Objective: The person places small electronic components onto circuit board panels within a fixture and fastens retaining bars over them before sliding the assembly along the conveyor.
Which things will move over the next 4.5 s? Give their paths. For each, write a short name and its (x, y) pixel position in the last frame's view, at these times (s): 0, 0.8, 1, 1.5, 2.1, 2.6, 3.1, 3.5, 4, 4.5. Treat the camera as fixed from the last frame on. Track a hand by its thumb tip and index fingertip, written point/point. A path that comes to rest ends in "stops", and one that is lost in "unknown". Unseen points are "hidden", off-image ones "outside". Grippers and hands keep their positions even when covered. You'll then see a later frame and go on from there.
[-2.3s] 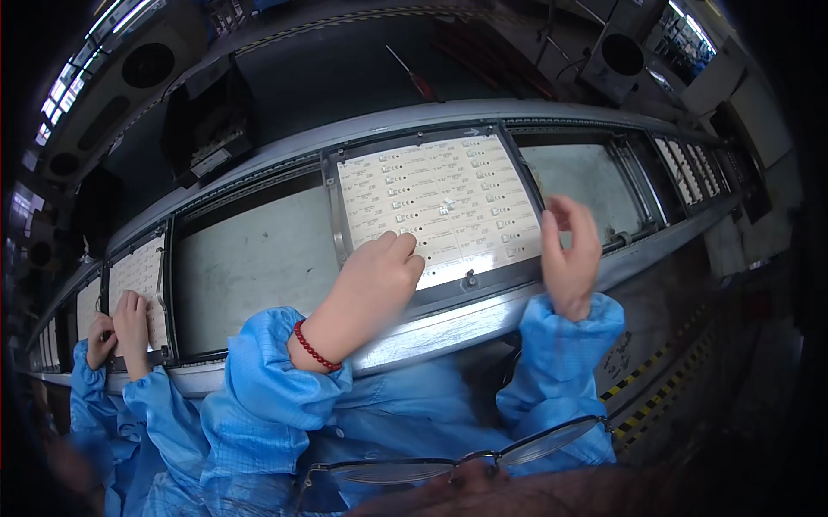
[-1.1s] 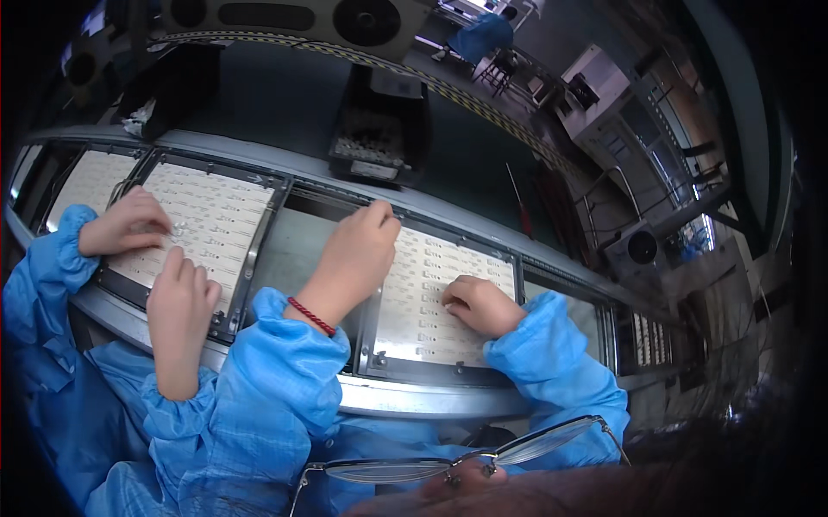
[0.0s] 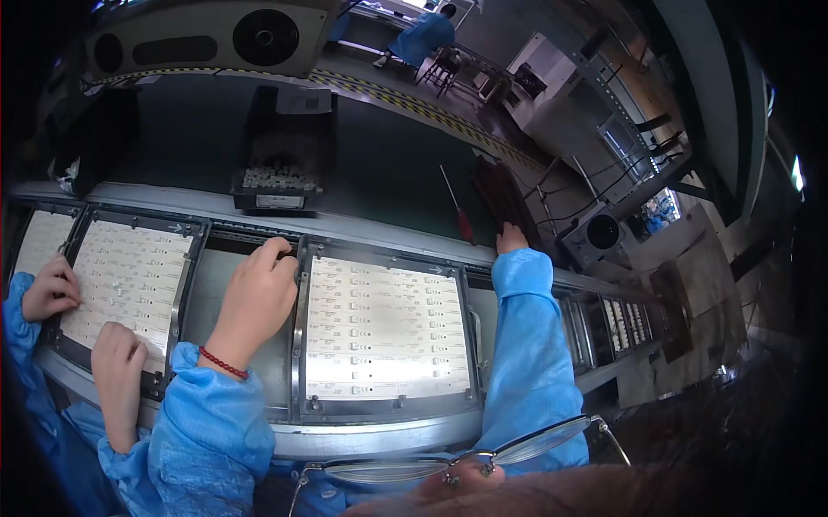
red retaining bar: hidden (487, 199) (498, 259) (456, 310) (443, 319) (439, 319) stops
left hand: (287, 275)/(293, 263) (289, 278)/(289, 271) (302, 280)/(301, 272) (307, 284)/(306, 279) (371, 319)/(379, 303) (428, 346)/(440, 288) (423, 345)/(434, 285) (438, 350)/(429, 291) (441, 349)/(432, 294) (443, 339)/(434, 285)
right hand: (496, 235)/(505, 223) (489, 225)/(495, 208) (496, 270)/(502, 236) (449, 341)/(452, 301) (442, 335)/(447, 298) (438, 334)/(442, 302) (434, 333)/(438, 300) (472, 339)/(481, 321) (466, 338)/(475, 335) (482, 273)/(488, 271)

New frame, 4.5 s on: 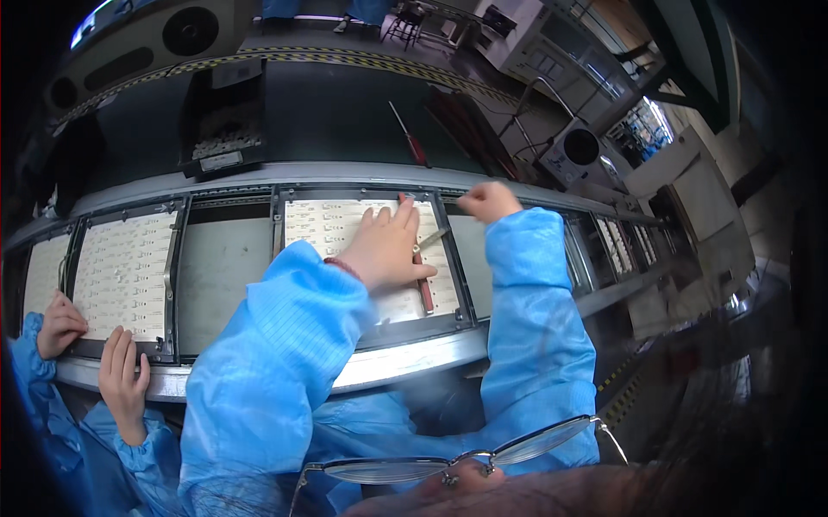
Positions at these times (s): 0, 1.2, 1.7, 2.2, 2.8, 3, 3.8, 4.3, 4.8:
black fixture with white circuit board panel: (369, 261) (369, 261) (369, 261) (369, 261) (369, 261) (369, 261) (369, 261) (369, 261) (350, 256)
red retaining bar: (418, 255) (421, 244) (421, 244) (421, 244) (421, 244) (421, 244) (421, 244) (421, 244) (400, 254)
red retaining bar: hidden (464, 120) (371, 260) (370, 246) (366, 249) (361, 249) (354, 250) (359, 249) (340, 239)
left hand: (428, 271)/(411, 219) (290, 225)/(288, 199) (295, 220)/(292, 194) (293, 221)/(289, 192) (309, 223)/(296, 215) (310, 215)/(297, 208) (358, 226)/(345, 229) (229, 293)/(216, 283) (192, 326)/(177, 309)
right hand: (462, 204)/(470, 204) (475, 142)/(481, 133) (374, 271)/(377, 223) (364, 258)/(367, 218) (361, 260)/(364, 225) (356, 260)/(360, 224) (345, 260)/(375, 210) (345, 262)/(363, 218) (315, 300)/(295, 245)

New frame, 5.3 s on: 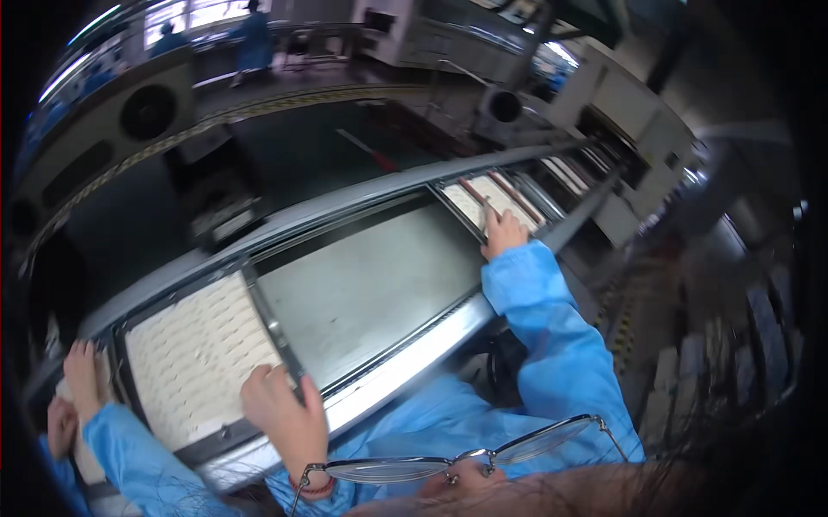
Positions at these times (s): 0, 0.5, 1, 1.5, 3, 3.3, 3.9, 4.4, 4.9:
black fixture with white circuit board panel: (492, 206) (495, 190) (499, 188) (504, 186) hidden hidden hidden hidden hidden
black fixture with white circuit board panel: (204, 361) (192, 354) (205, 348) (245, 325) (268, 317) stops
left hand: (307, 382)/(285, 367) (275, 368)/(256, 353) (290, 369)/(270, 356) (359, 341)/(334, 328) (207, 305)/(207, 305) (208, 305)/(208, 305) (209, 306)/(210, 306) (202, 312)/(204, 313) (198, 318)/(200, 320)
right hand: (486, 248)/(492, 210) (509, 211)/(511, 208) (531, 210)/(535, 204) (474, 198)/(476, 181) (208, 266)/(193, 255) (252, 376)/(232, 349) (413, 149)/(413, 131) (436, 155)/(441, 144) (429, 151)/(436, 145)

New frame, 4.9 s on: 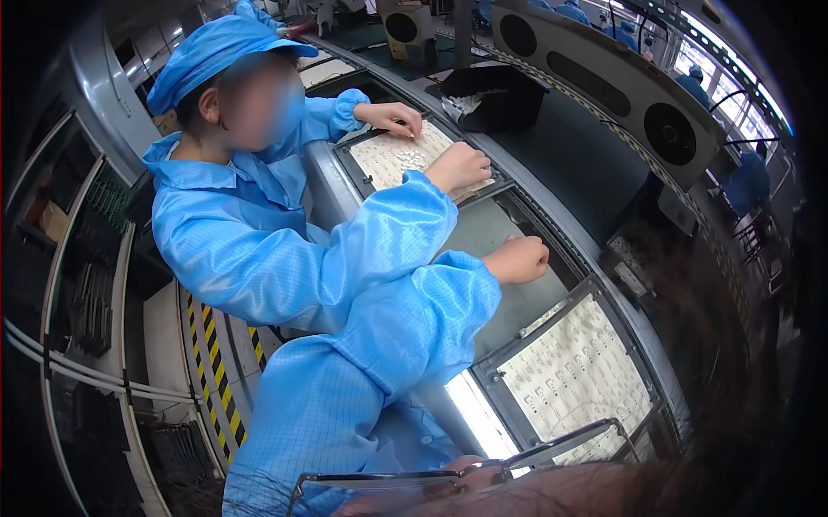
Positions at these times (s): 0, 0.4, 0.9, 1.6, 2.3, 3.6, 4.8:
red retaining bar: hidden hidden (708, 426) (626, 397) (628, 446) (617, 444) (615, 441)
left hand: (542, 268)/(539, 269) (541, 271)/(540, 271) (594, 288)/(600, 289) (626, 399)/(629, 403) (621, 365)/(630, 344) (608, 391)/(621, 374) (602, 451)/(633, 418)
right hand: (706, 459)/(711, 463) (713, 454)/(713, 459) (685, 465)/(683, 465) (597, 427)/(619, 410) (616, 450)/(651, 432) (608, 447)/(634, 430) (649, 439)/(657, 441)

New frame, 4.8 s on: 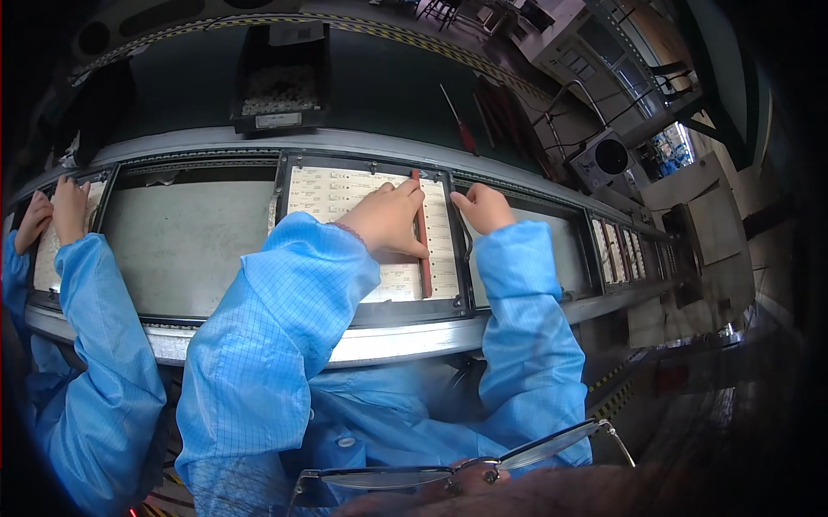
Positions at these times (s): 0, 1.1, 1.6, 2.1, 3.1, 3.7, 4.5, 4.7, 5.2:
red retaining bar: hidden (497, 125) (504, 121) (502, 126) (388, 226) (373, 230) (377, 225) (381, 220) (368, 200)
left hand: (420, 250)/(415, 204) (269, 185)/(267, 152) (241, 191)/(240, 169) (249, 189)/(248, 168) (282, 188)/(281, 172) (281, 186)/(279, 176) (311, 263)/(306, 248) (314, 259)/(309, 248) (367, 221)/(354, 218)
right hand: (452, 201)/(462, 195) (497, 153)/(508, 154) (498, 147)/(506, 141) (505, 154)/(515, 149) (384, 236)/(393, 191) (369, 237)/(375, 194) (369, 233)/(381, 190) (378, 229)/(399, 182) (358, 215)/(394, 172)

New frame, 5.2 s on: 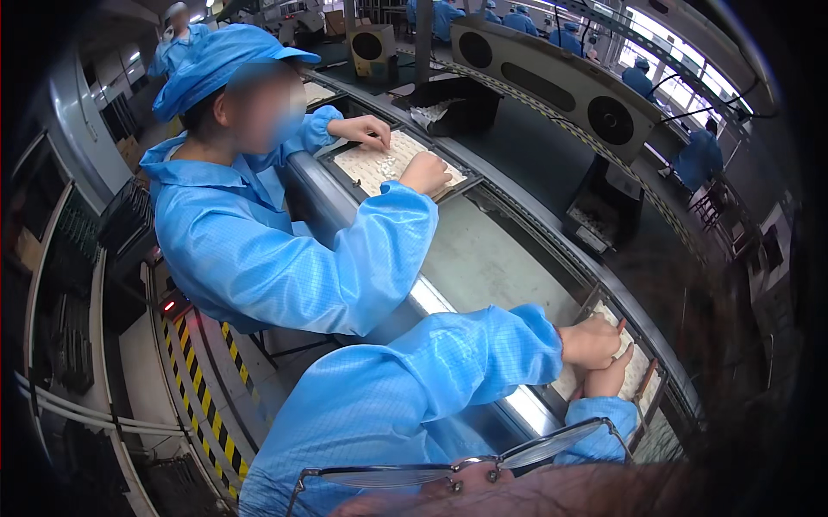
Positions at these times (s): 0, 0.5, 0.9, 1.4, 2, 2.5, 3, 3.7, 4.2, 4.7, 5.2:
black fixture with white circuit board panel: (608, 364) (608, 364) (608, 364) (609, 379) (667, 448) (670, 459) (676, 465) (682, 481) (679, 473) hidden hidden
red retaining bar: (644, 384) (644, 384) (644, 384) (636, 396) (679, 465) (682, 474) (686, 478) (691, 494) hidden hidden hidden
red retaining bar: (608, 349) (603, 355) (598, 361) (597, 359) (665, 440) (668, 456) (675, 459) (682, 477) hidden hidden hidden
left hand: (605, 361)/(598, 353) (605, 348)/(602, 339) (547, 253)/(549, 244) (538, 260)/(541, 252) (536, 259)/(539, 255) (538, 261)/(541, 258) (539, 261)/(541, 258) (534, 272)/(538, 268) (530, 277)/(535, 270) (543, 272)/(540, 265) (450, 251)/(439, 239)
right hand: (595, 354)/(634, 342) (594, 359)/(630, 347) (592, 356)/(620, 347) (551, 348)/(568, 322) (627, 453)/(660, 439) (640, 442)/(648, 443) (650, 461)/(662, 466) (658, 480)/(662, 489) (660, 483)/(661, 490) (675, 452)/(679, 455) (667, 451)/(672, 454)

